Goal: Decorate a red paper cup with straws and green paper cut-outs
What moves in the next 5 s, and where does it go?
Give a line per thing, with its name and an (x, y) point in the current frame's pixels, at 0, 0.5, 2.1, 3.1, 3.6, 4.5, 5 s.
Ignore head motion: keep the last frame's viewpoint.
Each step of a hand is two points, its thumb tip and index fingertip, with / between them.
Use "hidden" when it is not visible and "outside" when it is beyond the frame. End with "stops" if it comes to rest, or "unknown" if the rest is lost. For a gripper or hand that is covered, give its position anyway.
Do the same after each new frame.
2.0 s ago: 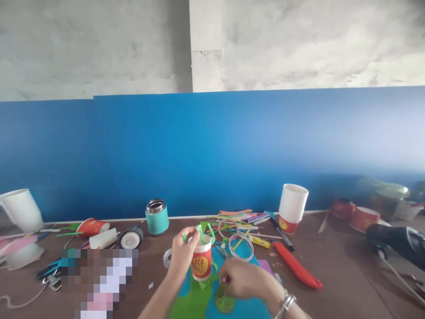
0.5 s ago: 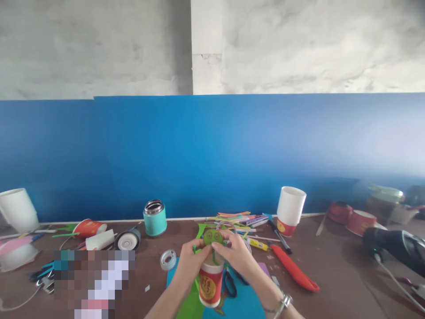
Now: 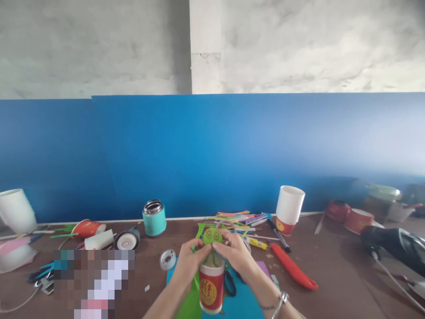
red paper cup with green straws: (212, 286) (209, 280) (199, 288) stops
round green paper face cut-out: (212, 238) (211, 237) (203, 243) (203, 248) stops
thin white tape roll: (238, 249) (238, 249) (238, 249) (238, 249) (231, 241) (219, 228) (212, 231)
small green paper cut-out: hidden hidden hidden (219, 292) (216, 246) (197, 240) hidden
left hand: (213, 244)/(207, 253) (213, 243)/(205, 252) (203, 248)/(200, 241) (201, 244)/(209, 237) (213, 248)/(214, 248) (200, 244)/(194, 243) (210, 245)/(213, 235)

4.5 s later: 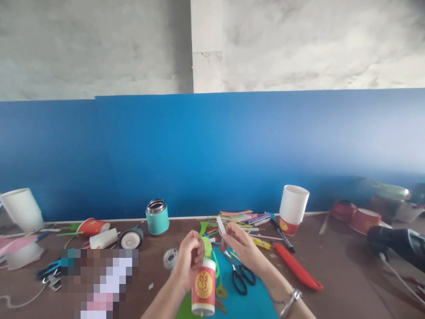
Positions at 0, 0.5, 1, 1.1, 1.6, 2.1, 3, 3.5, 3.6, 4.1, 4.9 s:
thin white tape roll: (222, 228) (215, 231) (216, 231) (216, 231) (220, 232) (220, 233) (229, 233) (234, 241) (235, 242) (242, 253) (242, 253)
small green paper cut-out: (200, 239) hidden hidden hidden hidden hidden (204, 234) (208, 240) (209, 242) (206, 251) (206, 262)
left hand: (203, 243)/(198, 243) (213, 245)/(216, 235) (211, 244)/(213, 235) (212, 246)/(216, 238) (212, 243)/(210, 236) (210, 244)/(212, 245) (205, 233)/(206, 239) (206, 231)/(212, 236) (208, 233)/(214, 238) (206, 234)/(214, 228) (212, 244)/(224, 240)
right hand: (223, 233)/(227, 240) (217, 239)/(220, 246) (218, 242)/(220, 248) (218, 241)/(221, 247) (221, 246)/(219, 250) (218, 242)/(218, 249) (228, 238)/(225, 242) (216, 232)/(216, 238) (216, 234)/(217, 239) (211, 255)/(213, 262) (212, 267)/(212, 270)

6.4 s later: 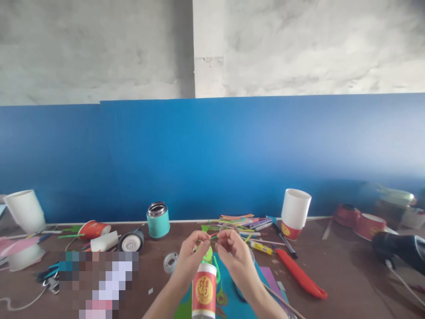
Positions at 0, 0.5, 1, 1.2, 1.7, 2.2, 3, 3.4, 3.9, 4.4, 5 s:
red paper cup with green straws: (205, 292) (205, 292) (205, 292) (205, 292) (205, 292) (205, 292) (205, 292) (205, 292) (205, 292) (205, 293) (212, 297)
round green paper face cut-out: (207, 253) (207, 253) (207, 253) (207, 253) (207, 253) (207, 253) (207, 253) (207, 253) (207, 253) (207, 252) (226, 256)
small green paper cut-out: (213, 237) (214, 243) (214, 236) (214, 238) (211, 237) (212, 237) (213, 237) (214, 238) (214, 238) (216, 237) (225, 237)
left hand: (210, 239)/(211, 242) (211, 242)/(212, 249) (209, 238)/(210, 246) (212, 241)/(212, 250) (208, 241)/(211, 246) (209, 243)/(213, 246) (210, 244)/(214, 248) (209, 242)/(211, 246) (210, 249)/(212, 253) (201, 247)/(202, 249) (217, 253)/(216, 259)
right hand: (216, 245)/(217, 240) (215, 245)/(217, 255) (215, 240)/(213, 236) (216, 240)/(216, 242) (219, 241)/(213, 244) (215, 241)/(209, 246) (217, 243)/(212, 251) (223, 243)/(218, 249) (226, 245)/(218, 244) (224, 238)/(224, 240) (226, 237)/(227, 239)

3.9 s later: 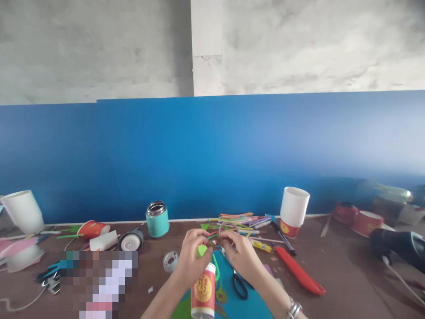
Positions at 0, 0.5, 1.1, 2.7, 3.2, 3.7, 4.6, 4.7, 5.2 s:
red paper cup with green straws: (203, 292) (205, 291) (212, 296) (192, 292) (198, 296) stops
round green paper face cut-out: (203, 251) (207, 250) (225, 254) (200, 251) (204, 253) stops
small green paper cut-out: (213, 237) (216, 235) (225, 236) hidden hidden hidden hidden hidden hidden
small green paper cut-out: (221, 312) (221, 312) hidden hidden hidden hidden hidden (214, 285) (213, 244)
left hand: (209, 247)/(212, 251) (201, 246)/(201, 248) (216, 251)/(216, 258) (194, 248)/(194, 252) (195, 237)/(197, 235) (195, 236)/(198, 235) (197, 237)/(200, 237) (198, 237)/(201, 237) (219, 252)/(222, 237)
right hand: (226, 243)/(217, 243) (223, 237)/(223, 239) (226, 235)/(226, 237) (226, 302)/(223, 304) (221, 306)/(214, 302) (220, 309)/(213, 300) (222, 297)/(216, 293) (222, 282)/(216, 283) (216, 240)/(212, 247)

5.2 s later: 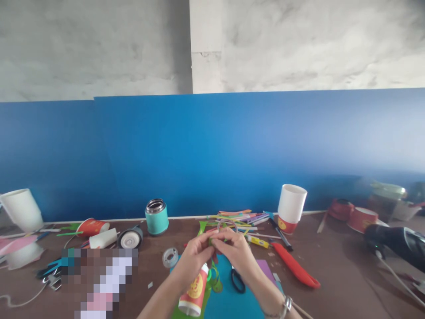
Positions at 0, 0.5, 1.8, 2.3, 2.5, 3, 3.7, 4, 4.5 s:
thin white tape roll: (236, 248) (234, 245) (215, 238) (213, 238) (219, 256) (233, 251) (239, 254) (243, 255) hidden
small green paper cut-out: (212, 240) (203, 239) hidden hidden hidden hidden (200, 247) (205, 247) (207, 242)
left hand: (218, 248)/(221, 233) (211, 239)/(214, 239) (211, 242)/(215, 240) (209, 245)/(214, 246) (209, 248)/(214, 247) (202, 227)/(208, 231) (194, 224)/(203, 225) (195, 226)/(205, 226) (207, 230)/(211, 238)
right hand: (215, 237)/(211, 243) (235, 250)/(231, 252) (217, 240)/(214, 246) (215, 242)/(218, 251) (214, 241)/(217, 251) (226, 243)/(223, 248) (217, 234)/(217, 242) (211, 238)/(213, 248) (219, 240)/(216, 234)

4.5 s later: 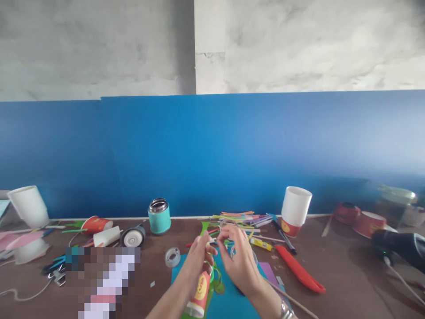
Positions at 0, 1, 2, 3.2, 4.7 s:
small green paper cut-out: (209, 243) (212, 238) (214, 244) (217, 247) (217, 244)
left hand: (209, 230)/(214, 239) (212, 236)/(211, 245) (213, 241)/(212, 253) (217, 243)/(215, 252) (215, 240)/(215, 253)
right hand: (222, 242)/(219, 235) (216, 239)/(218, 247) (218, 249)/(219, 251) (220, 249)/(220, 257) (219, 243)/(219, 256)

